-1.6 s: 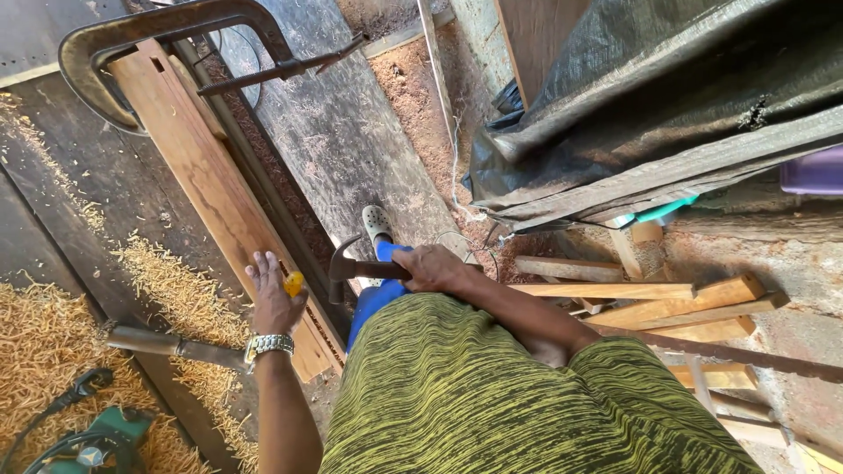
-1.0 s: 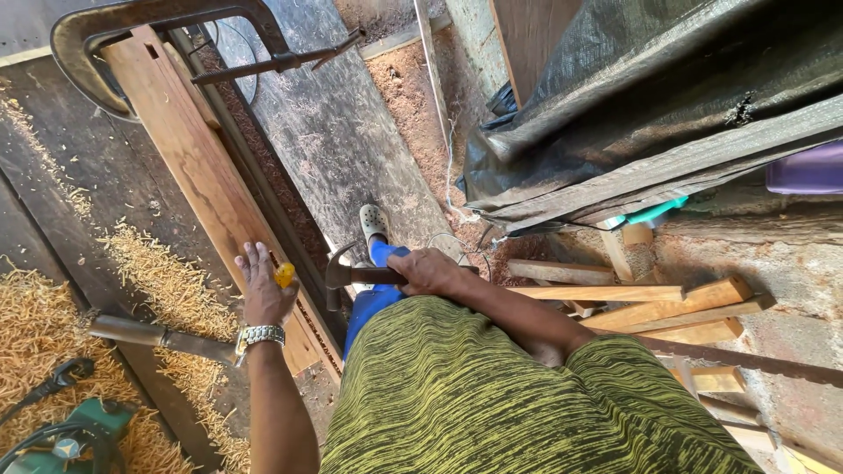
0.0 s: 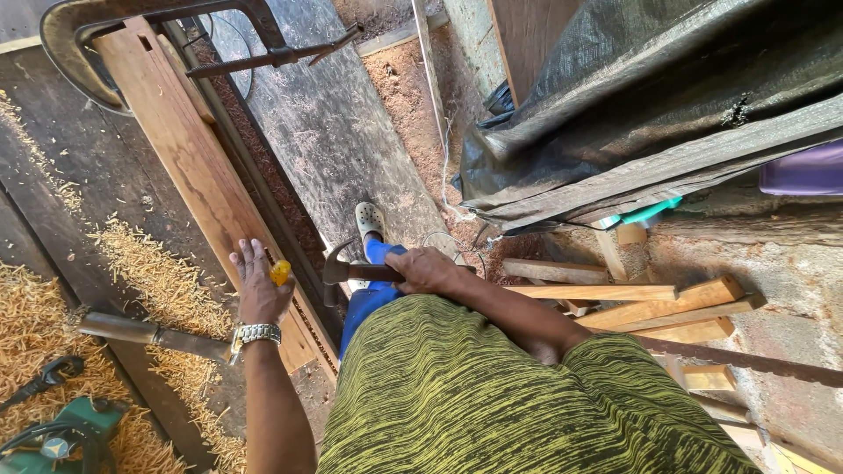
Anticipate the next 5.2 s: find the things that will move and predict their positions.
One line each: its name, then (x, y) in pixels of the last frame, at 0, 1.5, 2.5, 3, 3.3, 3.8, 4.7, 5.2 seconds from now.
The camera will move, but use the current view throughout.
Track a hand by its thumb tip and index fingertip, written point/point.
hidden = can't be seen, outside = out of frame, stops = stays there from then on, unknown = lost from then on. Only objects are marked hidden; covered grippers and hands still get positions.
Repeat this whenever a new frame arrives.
claw hammer: (364, 273) (367, 271) (375, 264) (414, 262) (420, 263) (437, 257) (456, 247) (460, 246)
yellow-handled chisel: (281, 274) (279, 273) (285, 280) (298, 293) (296, 293) (296, 296) (173, 260) (196, 224)
left hand: (292, 277)/(252, 237) (291, 275)/(251, 235) (294, 280)/(267, 249) (302, 297)/(284, 261) (304, 296)/(284, 259) (306, 301)/(284, 262) (164, 225)/(175, 231) (192, 188)/(203, 199)
right hand: (394, 289)/(396, 272) (396, 289)/(401, 272) (400, 285)/(404, 266) (431, 285)/(439, 266) (430, 282)/(453, 278) (431, 276)/(459, 275) (449, 262)/(469, 261) (453, 259)/(475, 256)

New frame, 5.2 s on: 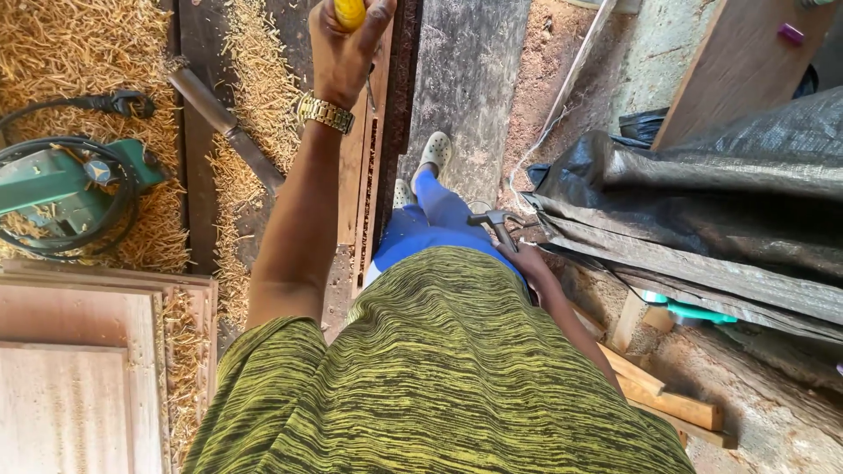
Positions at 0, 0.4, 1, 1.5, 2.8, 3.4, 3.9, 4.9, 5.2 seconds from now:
claw hammer: (504, 237) (507, 235) (519, 208) (528, 160) (574, 35) (562, 26) (442, 86) (583, 82) (438, 100)
yellow-handled chisel: (357, 39) (366, 41) (351, 34) (403, 18) (396, 44) (391, 52) (384, 67) (388, 70) (389, 82)
left hand: (387, 2)/(380, 21) (398, 13)/(394, 26) (374, 2)/(367, 4) (435, 6)/outside (426, 41)/(411, 38) (420, 46)/(401, 40) (407, 71)/(399, 58) (418, 62)/(400, 71) (419, 80)/(407, 68)
right hand: (494, 243)/(507, 255) (494, 245)/(511, 253) (501, 219)/(513, 222) (503, 181)/(515, 180) (498, 64)/(524, 43) (486, 67)/(522, 43) (447, 139)/(462, 106) (469, 110)/(480, 104) (449, 149)/(467, 116)

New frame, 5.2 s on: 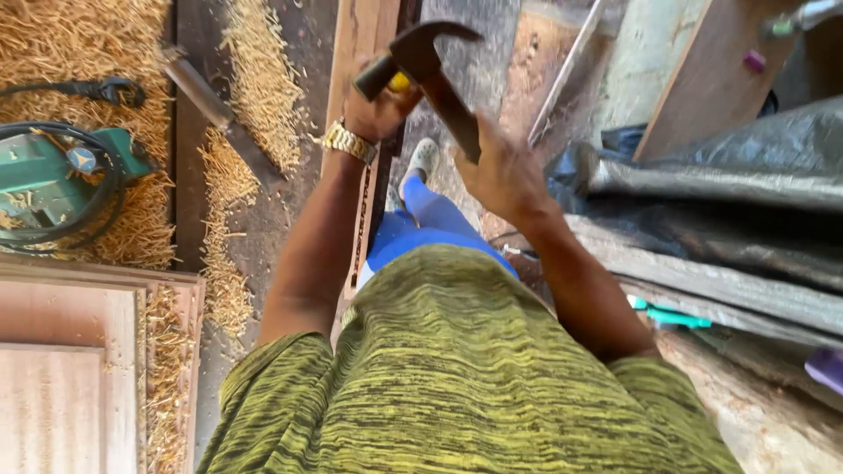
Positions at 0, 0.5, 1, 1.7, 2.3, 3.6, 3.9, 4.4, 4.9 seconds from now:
claw hammer: (449, 105) (438, 105) (453, 132) (506, 231) (502, 225) (491, 239) (491, 236) (498, 226) (483, 207)
yellow-handled chisel: (398, 84) (391, 81) (398, 113) (363, 7) (363, 27) (370, 32) (385, 25) (426, 16) (374, 28)
left hand: (429, 84)/(416, 71) (415, 91)/(409, 74) (427, 100)/(424, 94) outside outside outside/(388, 14) outside/(408, 9) (463, 8)/outside outside/(394, 11)
right hand: (458, 154)/(477, 123) (453, 141)/(471, 120) (451, 169)/(469, 155) (493, 253)/(507, 245) (491, 244)/(512, 235) (485, 247)/(500, 257) (485, 248)/(501, 255) (490, 242)/(501, 253) (474, 229)/(488, 227)

